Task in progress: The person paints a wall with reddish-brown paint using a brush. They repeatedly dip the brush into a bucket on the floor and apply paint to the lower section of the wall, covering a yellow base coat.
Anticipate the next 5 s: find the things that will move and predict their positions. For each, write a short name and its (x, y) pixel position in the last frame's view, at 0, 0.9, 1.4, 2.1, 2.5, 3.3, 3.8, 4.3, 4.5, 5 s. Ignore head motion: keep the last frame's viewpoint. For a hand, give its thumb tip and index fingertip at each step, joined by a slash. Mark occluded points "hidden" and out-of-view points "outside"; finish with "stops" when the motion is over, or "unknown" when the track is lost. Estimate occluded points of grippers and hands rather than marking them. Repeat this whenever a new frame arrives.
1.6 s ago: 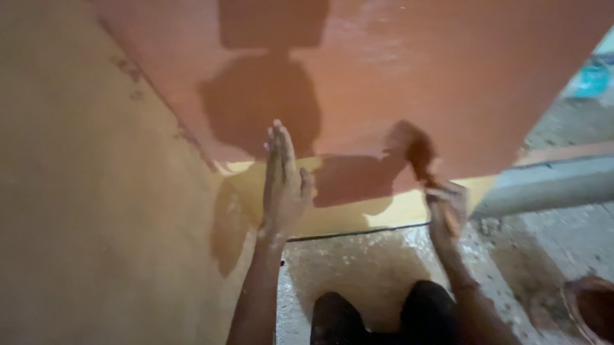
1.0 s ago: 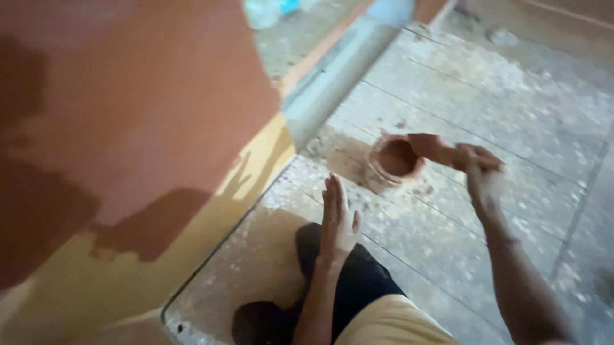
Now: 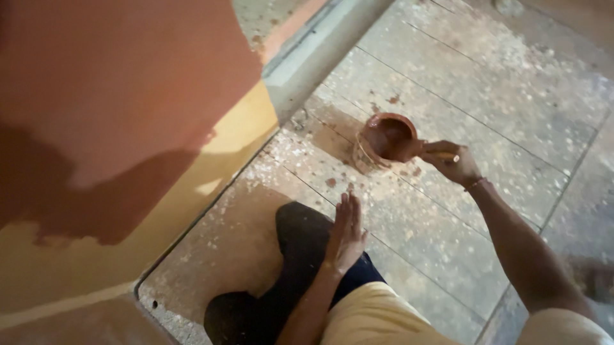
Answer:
wide paintbrush with wooden handle: (418, 149) (442, 143) (473, 145) (217, 167) (115, 280) outside outside outside (57, 253) outside
left hand: (371, 231)/(355, 199) (372, 235)/(355, 203) (363, 232)/(336, 203) (137, 328)/outside outside outside outside outside outside outside
right hand: (425, 158)/(424, 150) (466, 136)/(460, 138) (504, 159)/(495, 153) (263, 205)/(246, 187) (154, 291)/(143, 269) outside outside/(3, 343) (14, 290)/(10, 279) (96, 267)/(92, 250) outside

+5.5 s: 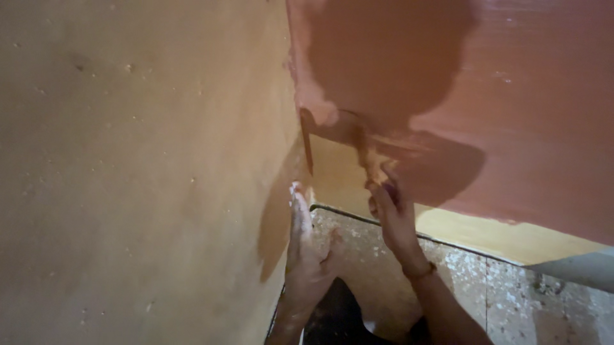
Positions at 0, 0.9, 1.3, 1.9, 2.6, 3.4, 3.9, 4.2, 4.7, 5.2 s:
wide paintbrush with wooden handle: (366, 159) (349, 165) (328, 151) (330, 162) (415, 216) (344, 173) (327, 169) (385, 184) (322, 177) (420, 204)
left hand: (338, 231)/(295, 191) (336, 235)/(291, 197) (339, 237)/(296, 198) (339, 241)/(297, 198) (340, 235)/(300, 198) (334, 240)/(291, 203) (337, 240)/(299, 201) (337, 239)/(292, 201) (344, 246)/(302, 204) (342, 245)/(304, 206)
right hand: (376, 189)/(378, 167) (362, 191)/(354, 184) (349, 193)/(346, 170) (339, 195)/(341, 171) (395, 239)/(410, 226) (350, 209)/(351, 189) (342, 213)/(342, 189) (380, 212)/(388, 193) (340, 213)/(340, 191) (392, 223)/(412, 212)

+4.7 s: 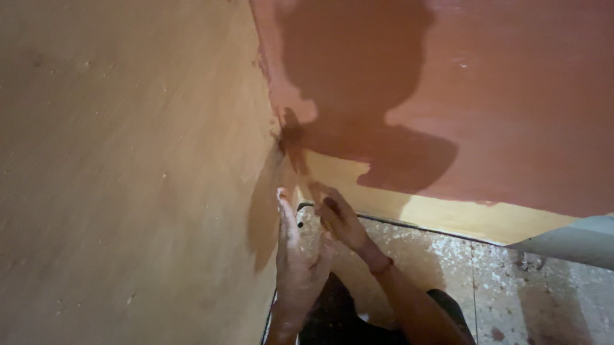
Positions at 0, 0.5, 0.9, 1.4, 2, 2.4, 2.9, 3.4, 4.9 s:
wide paintbrush with wooden handle: (302, 172) (398, 191) (301, 156) (557, 274) outside outside outside outside (332, 193)
left hand: (327, 237)/(282, 198) (325, 235)/(284, 201) (319, 239)/(269, 204) (421, 241)/(389, 199) outside outside outside outside (316, 202)/(285, 168)
right hand: (323, 206)/(322, 185) (374, 212)/(392, 199) (325, 192)/(320, 182) (571, 319)/(554, 294) outside outside outside outside (346, 218)/(346, 200)

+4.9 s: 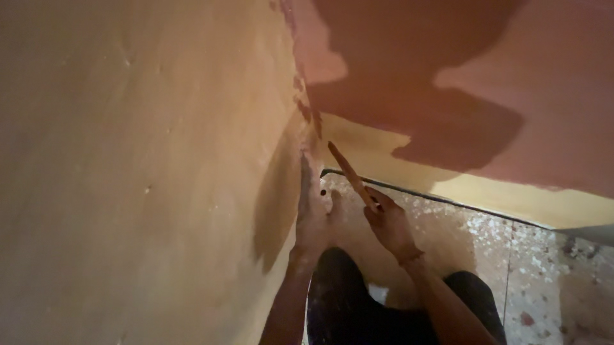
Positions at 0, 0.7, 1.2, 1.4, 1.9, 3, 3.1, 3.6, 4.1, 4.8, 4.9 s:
wide paintbrush with wooden handle: (354, 179) (368, 186) (406, 181) (412, 205) (359, 153) (398, 174) (410, 196) (338, 156) (341, 159) (387, 173) (380, 194)
left hand: (335, 192)/(303, 153) (339, 191)/(307, 156) (343, 194)/(317, 158) (346, 195)/(320, 158) (347, 200)/(310, 162) (339, 205)/(305, 166) (344, 203)/(309, 165) (337, 208)/(300, 170) (344, 219)/(308, 174) (386, 161)/(390, 114) (391, 156)/(408, 113)
right hand: (366, 207)/(369, 187) (376, 218)/(381, 201) (407, 200)/(409, 190) (416, 232)/(415, 221) (365, 183)/(368, 169) (388, 198)/(396, 187) (388, 211)/(397, 206) (348, 184)/(350, 172) (346, 196)/(349, 180) (383, 199)/(386, 188) (380, 213)/(382, 200)

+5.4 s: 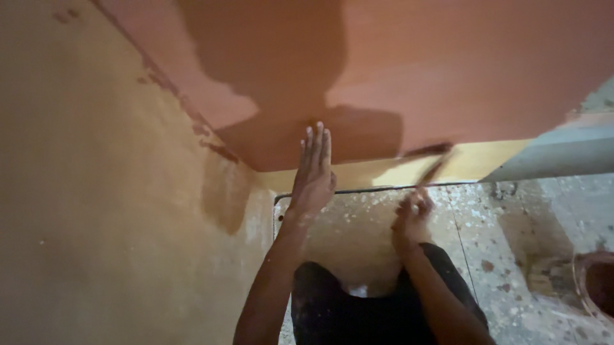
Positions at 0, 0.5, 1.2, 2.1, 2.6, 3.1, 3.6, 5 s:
wide paintbrush with wooden handle: (427, 177) (456, 216) outside outside (592, 252) (493, 182) (480, 177) (495, 183)
left hand: (326, 170)/(323, 130) (384, 193)/(389, 155) (516, 272)/(543, 236) (536, 304)/(545, 263) (446, 198)/(430, 165) (427, 189)/(409, 159) (425, 188)/(409, 158) (415, 192)/(396, 162)
right hand: (405, 199)/(413, 191) (463, 248)/(461, 241) outside outside (606, 283)/(605, 270) (497, 199)/(499, 194) (482, 196)/(480, 190) (492, 197)/(500, 193)

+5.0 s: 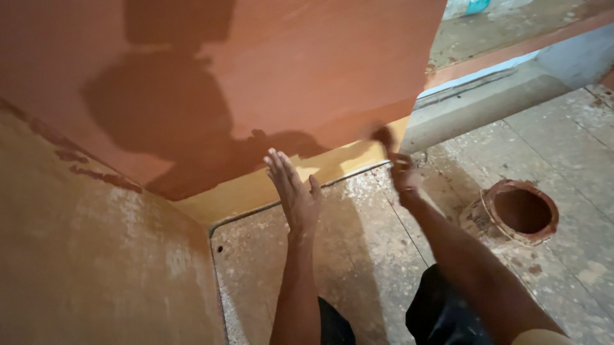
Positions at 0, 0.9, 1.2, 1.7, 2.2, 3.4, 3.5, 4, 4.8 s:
wide paintbrush with wooden handle: (389, 147) (400, 153) (411, 153) (347, 160) (391, 145) (329, 164) (364, 139) (345, 157) (380, 123)
left hand: (310, 175)/(279, 153) (309, 174)/(278, 152) (313, 176)/(283, 152) (312, 175)/(281, 151) (315, 177)/(292, 151) (304, 177)/(281, 150) (304, 177)/(280, 151) (307, 176)/(282, 150) (307, 176)/(286, 151)
right hand: (390, 160)/(395, 154) (396, 166)/(399, 159) (403, 162)/(410, 156) (357, 176)/(359, 168) (389, 160)/(392, 158) (345, 175)/(343, 166) (371, 150)/(371, 145) (357, 174)/(356, 169) (384, 140)/(386, 137)

